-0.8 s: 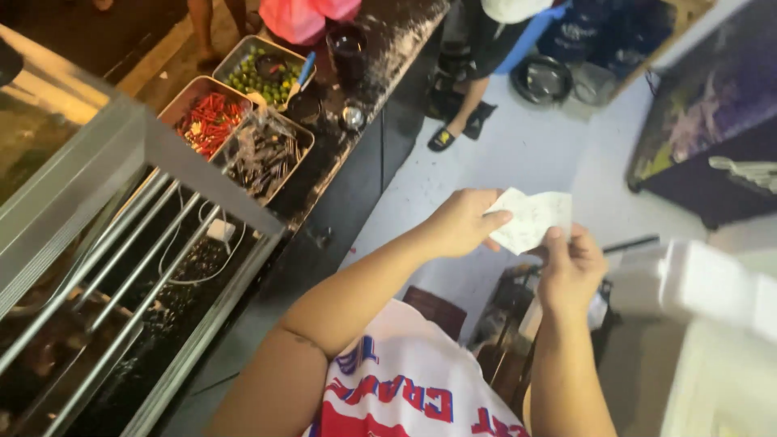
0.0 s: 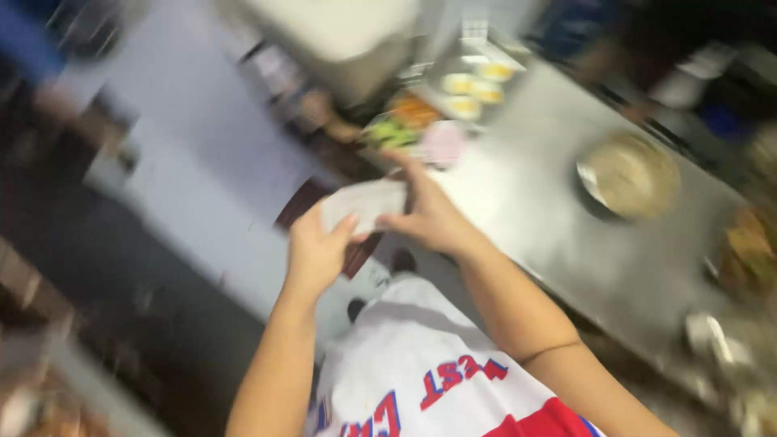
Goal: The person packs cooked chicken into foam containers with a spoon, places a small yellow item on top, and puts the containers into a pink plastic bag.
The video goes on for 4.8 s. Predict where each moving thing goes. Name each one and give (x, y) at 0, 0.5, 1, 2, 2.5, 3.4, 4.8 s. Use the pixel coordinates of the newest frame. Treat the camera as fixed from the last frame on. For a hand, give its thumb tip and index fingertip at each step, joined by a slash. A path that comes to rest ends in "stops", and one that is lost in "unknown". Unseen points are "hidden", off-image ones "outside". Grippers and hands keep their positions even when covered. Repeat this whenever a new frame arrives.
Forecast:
white paper slip: (364, 206) (655, 262) hidden hidden hidden hidden hidden
steel bowl with beige sauce and spoon: (628, 177) (628, 177) (628, 177) (628, 177) (612, 179) (728, 319) (728, 319)
oily steel bowl with spoon: hidden (747, 352) (747, 352) (747, 352) (747, 352) outside (548, 303)
left hand: (366, 216)/(349, 200) (679, 276)/(667, 260) outside (592, 224)/(577, 230) (566, 195)/(555, 201) (652, 335)/(631, 334) (406, 274)/(389, 284)
right hand: (372, 223)/(385, 157) (661, 272)/(658, 264) outside (762, 360)/(761, 359) (741, 394)/(720, 403) outside (550, 327)/(544, 322)

